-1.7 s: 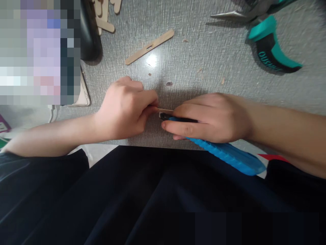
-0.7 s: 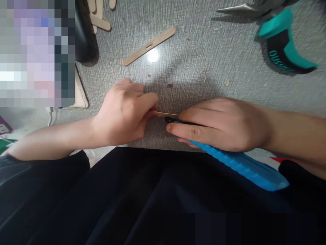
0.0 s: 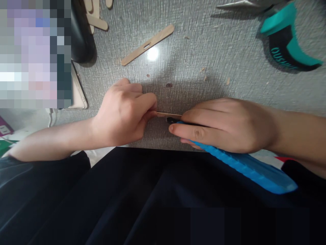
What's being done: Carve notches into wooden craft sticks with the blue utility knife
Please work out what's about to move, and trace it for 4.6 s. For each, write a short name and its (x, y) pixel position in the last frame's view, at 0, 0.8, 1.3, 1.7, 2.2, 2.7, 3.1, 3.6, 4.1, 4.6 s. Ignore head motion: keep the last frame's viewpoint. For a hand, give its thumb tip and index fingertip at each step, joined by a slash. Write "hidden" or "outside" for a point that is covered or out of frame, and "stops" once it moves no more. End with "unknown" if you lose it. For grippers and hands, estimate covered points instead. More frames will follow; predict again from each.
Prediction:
blue utility knife: (223, 156) outside (240, 235) (226, 211) hidden (279, 130) (213, 91) (197, 114) (182, 133) (184, 134)
wooden craft stick: (162, 114) (160, 109) (161, 105) (160, 100) (158, 91) (167, 105) (148, 72) (154, 77) (158, 82) (161, 83)
left hand: (151, 107)/(143, 116) (150, 106)/(144, 112) (149, 103)/(145, 108) (149, 102)/(150, 104) (147, 92)/(156, 92) (154, 105)/(160, 110) (152, 85)/(146, 79) (159, 96)/(151, 92) (166, 98)/(158, 102) (167, 99)/(157, 103)
right hand: (182, 134)/(169, 134) (183, 177)/(173, 179) unknown

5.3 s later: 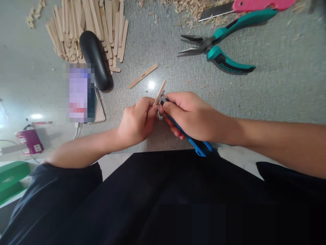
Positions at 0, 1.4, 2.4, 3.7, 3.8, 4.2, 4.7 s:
blue utility knife: (182, 131) (188, 125) (183, 133) (187, 125) (188, 126) (182, 125) (180, 127)
left hand: (159, 103)/(156, 112) (162, 105)/(154, 118) (158, 108)/(158, 111) (167, 110)/(155, 118) (168, 109)/(156, 118) (166, 107)/(159, 110) (162, 106)/(156, 111)
right hand: (152, 107)/(166, 116) (156, 111)/(166, 118) (157, 106)/(166, 116) (153, 113)/(167, 122) (153, 114)/(167, 123) (154, 105)/(167, 116) (159, 104)/(168, 115)

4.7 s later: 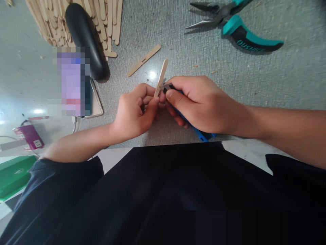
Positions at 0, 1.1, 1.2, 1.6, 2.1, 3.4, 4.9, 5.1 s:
blue utility knife: (185, 120) (186, 119) (186, 119) (186, 122) (194, 114) (196, 115) (194, 111) (194, 112)
wooden craft stick: (159, 84) (160, 82) (160, 82) (161, 84) (164, 83) (169, 87) (167, 81) (167, 83)
left hand: (165, 96)/(158, 103) (165, 94)/(157, 96) (166, 94)/(158, 96) (162, 98)/(159, 101) (168, 97)/(159, 101) (173, 101)/(160, 107) (173, 100)/(163, 101) (173, 100)/(164, 103)
right hand: (162, 94)/(172, 106) (161, 93)/(169, 105) (161, 93)/(168, 105) (163, 95)/(173, 106) (163, 95)/(175, 109) (168, 100)/(171, 116) (168, 94)/(173, 106) (168, 95)/(173, 109)

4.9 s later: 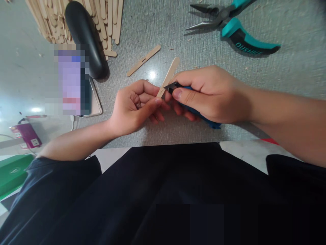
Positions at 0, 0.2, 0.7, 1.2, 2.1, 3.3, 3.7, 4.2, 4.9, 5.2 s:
blue utility knife: (193, 111) (193, 112) (194, 112) (194, 111) (196, 113) (191, 128) (192, 128) (198, 117) (197, 117) (191, 120)
wooden craft stick: (167, 81) (167, 83) (168, 83) (167, 82) (164, 83) (163, 90) (163, 92) (164, 87) (165, 85) (164, 84)
left hand: (172, 100)/(162, 100) (172, 100)/(163, 102) (173, 99)/(161, 102) (169, 99)/(162, 99) (166, 98)/(163, 94) unknown
right hand: (168, 94)/(173, 106) (167, 95)/(172, 109) (165, 99)/(171, 112) (166, 98)/(176, 112) (162, 95)/(166, 103) (164, 99)/(169, 109) (159, 102)/(167, 110) (156, 100)/(174, 111) (164, 98)/(168, 109) (161, 100)/(168, 107)

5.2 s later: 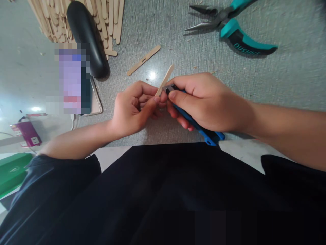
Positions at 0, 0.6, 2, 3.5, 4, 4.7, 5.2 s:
blue utility knife: (190, 119) (197, 115) (194, 118) (194, 111) (195, 113) (204, 111) (206, 110)
wooden craft stick: (163, 83) (167, 87) (166, 86) (167, 85) (168, 87) stops
left hand: (165, 101)/(161, 99) (166, 102)/(160, 105) (164, 100)/(162, 105) (166, 100)/(160, 100) (170, 101)/(161, 106) stops
right hand: (161, 99)/(167, 106) (169, 99)/(172, 112) (163, 100)/(174, 111) (169, 95)/(172, 109) (168, 99)/(171, 114) (170, 99)/(168, 114) (162, 100)/(168, 113)

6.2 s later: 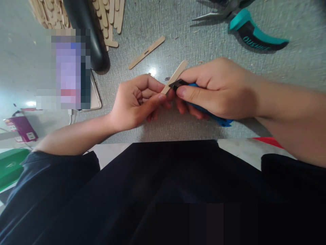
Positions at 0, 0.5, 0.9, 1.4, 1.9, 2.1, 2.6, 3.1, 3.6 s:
blue utility knife: (199, 108) (193, 94) (196, 117) (196, 111) (193, 113) (193, 114) (195, 117) (197, 126) (199, 125)
left hand: (172, 95)/(165, 100) (167, 99)/(167, 101) (167, 100)/(169, 103) (168, 92)/(170, 94) (171, 92)/(163, 97) (172, 94)/(164, 97) (171, 91)/(161, 97) (168, 97)/(162, 102) (170, 98)/(161, 101)
right hand: (169, 93)/(178, 107) (164, 90)/(191, 107) (167, 90)/(188, 113) (157, 86)/(183, 110) (165, 89)/(183, 107) (166, 89)/(182, 107) (165, 91)/(171, 107) (164, 93)/(178, 110) (157, 94)/(178, 111)

